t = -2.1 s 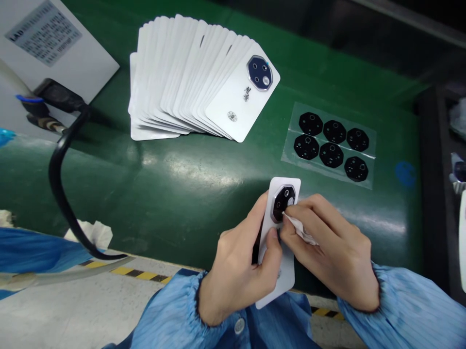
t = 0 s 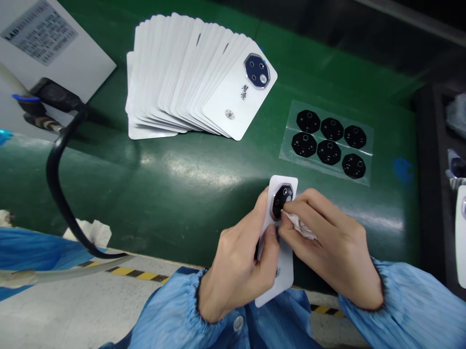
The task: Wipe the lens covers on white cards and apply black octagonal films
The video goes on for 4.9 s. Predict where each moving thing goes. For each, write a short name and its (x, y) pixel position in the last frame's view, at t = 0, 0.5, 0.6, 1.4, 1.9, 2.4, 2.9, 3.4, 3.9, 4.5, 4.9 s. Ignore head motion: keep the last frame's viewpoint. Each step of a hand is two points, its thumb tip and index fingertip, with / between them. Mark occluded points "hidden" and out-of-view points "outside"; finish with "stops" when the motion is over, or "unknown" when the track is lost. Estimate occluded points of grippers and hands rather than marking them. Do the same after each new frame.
white card with black octagonal lens cover: (278, 240) (278, 241) (278, 241) (281, 241) (279, 245) (279, 251) (277, 251) (277, 240) (279, 239) (280, 240) (278, 243)
white wiping cloth: (300, 227) (299, 229) (299, 229) (321, 234) (352, 216) (344, 222) (342, 223) (322, 229) (310, 234) (309, 233) (306, 233)
left hand: (266, 231)/(275, 187) (265, 232)/(271, 188) (266, 232)/(273, 189) (266, 234)/(267, 191) (263, 228)/(256, 186) (261, 229)/(256, 186) (259, 229)/(254, 185) (266, 230)/(260, 186) (270, 235)/(265, 189) (268, 236)/(270, 193) (265, 237)/(267, 194)
right hand: (289, 214)/(284, 221) (288, 219)/(283, 225) (288, 218)/(283, 223) (306, 218)/(302, 227) (326, 204)/(331, 213) (318, 216)/(321, 222) (318, 216)/(322, 224) (300, 220)/(300, 222) (298, 224)/(293, 226) (297, 220)/(294, 225) (294, 221)/(287, 225)

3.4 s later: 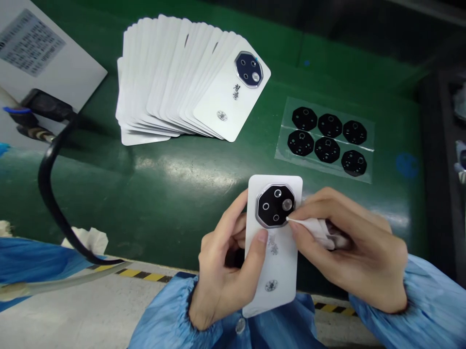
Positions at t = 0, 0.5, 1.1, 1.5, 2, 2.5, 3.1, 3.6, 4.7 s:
white card with black octagonal lens cover: (272, 244) (274, 243) (275, 245) (273, 247) (273, 249) (274, 250) (274, 252) (274, 250) (272, 255)
white wiping cloth: (317, 233) (306, 238) (305, 236) (302, 236) (302, 236) (301, 238) stops
left hand: (261, 233)/(252, 189) (266, 238)/(257, 192) (265, 240)/(263, 195) (262, 240)/(260, 197) (262, 240)/(263, 198) stops
right hand: (296, 222)/(295, 225) (294, 227)/(288, 230) (293, 223)/(289, 228) (290, 224)/(282, 229) (291, 225)/(286, 232) (291, 225)/(285, 233) (290, 227)/(285, 237) stops

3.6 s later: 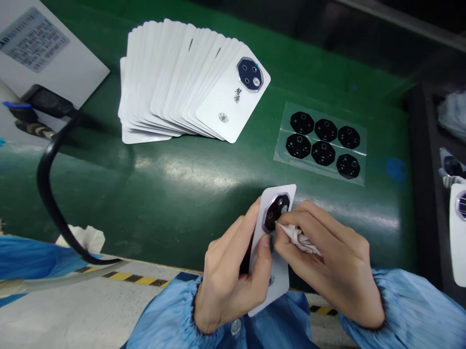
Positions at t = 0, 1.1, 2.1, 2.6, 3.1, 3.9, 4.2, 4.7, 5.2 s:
white wiping cloth: (299, 238) (299, 238) (336, 225) (308, 240) (295, 237) (328, 228) (329, 226) (316, 228) (295, 234)
left hand: (260, 242)/(262, 199) (261, 241)/(264, 200) (262, 234)/(252, 192) (264, 237)/(257, 192) (262, 243)/(260, 198) (261, 232)/(250, 190) (262, 232)/(250, 190) (262, 231)/(251, 189) (262, 241)/(255, 196)
right hand: (288, 228)/(283, 235) (289, 229)/(283, 238) (304, 215)/(310, 223) (294, 228)/(290, 234) (288, 230)/(281, 235) (300, 219)/(304, 225) (301, 216)/(305, 224) (294, 218)/(296, 225) (288, 227)/(281, 232)

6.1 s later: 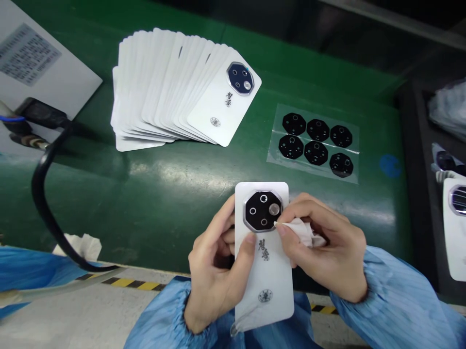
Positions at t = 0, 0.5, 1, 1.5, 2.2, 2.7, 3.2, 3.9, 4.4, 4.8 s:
white wiping cloth: (301, 233) (291, 234) (285, 233) (318, 232) (305, 236) (286, 238) (287, 237) (292, 234) (292, 236) (289, 235)
left hand: (254, 231)/(240, 193) (254, 236)/(244, 195) (257, 241)/(249, 199) (252, 230)/(241, 192) (252, 233)/(239, 194) (255, 242)/(245, 200) (254, 244)/(242, 202) (255, 237)/(240, 196) (254, 236)/(242, 197) (256, 242)/(245, 201)
right hand: (282, 223)/(281, 229) (277, 225)/(272, 231) (277, 226)/(271, 231) (292, 220)/(294, 226) (284, 228)/(283, 232) (279, 231)/(272, 234) (274, 228)/(270, 231) (278, 225)/(276, 233) (278, 224)/(277, 231) (277, 227)/(270, 232)

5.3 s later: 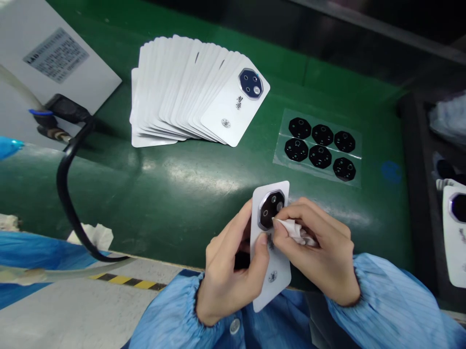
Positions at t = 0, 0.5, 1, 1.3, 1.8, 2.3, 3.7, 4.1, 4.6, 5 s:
white wiping cloth: (295, 232) (309, 233) (325, 232) (315, 233) (298, 235) stops
left hand: (262, 240)/(254, 199) (258, 229)/(246, 191) (257, 226)/(246, 189) (257, 226)/(246, 189) (262, 234)/(253, 194) (263, 236)/(256, 194) (259, 242)/(256, 201) (259, 243)/(253, 202) stops
right hand: (282, 221)/(278, 227) (290, 225)/(292, 231) (311, 217)/(322, 228) (293, 227)/(295, 229) (286, 230)/(279, 224) (283, 229)/(280, 227) (284, 228)/(279, 230) (284, 224)/(280, 229) (284, 230)/(280, 231) (283, 231)/(279, 233)

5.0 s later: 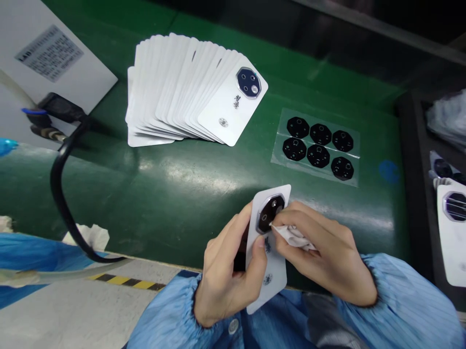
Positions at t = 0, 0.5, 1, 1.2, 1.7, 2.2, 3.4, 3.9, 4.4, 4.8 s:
white wiping cloth: (293, 237) (293, 235) (293, 237) (293, 238) (293, 237) (293, 241) (323, 238) (314, 238) (295, 240) (294, 238)
left hand: (256, 243)/(251, 204) (257, 243)/(251, 203) (257, 245)/(253, 204) (256, 244)/(253, 204) (258, 243)/(252, 201) (257, 245)/(255, 202) (257, 233)/(245, 191) (257, 236)/(245, 191) (258, 243)/(248, 197) (258, 247)/(253, 204)
right hand: (281, 231)/(276, 233) (281, 226)/(276, 230) (279, 229)/(276, 231) (281, 230)/(277, 232) (281, 226)/(276, 230) (280, 233)/(277, 235) (304, 230)/(308, 234) (291, 230)/(294, 233) (279, 233)/(275, 231) (278, 231)/(277, 232)

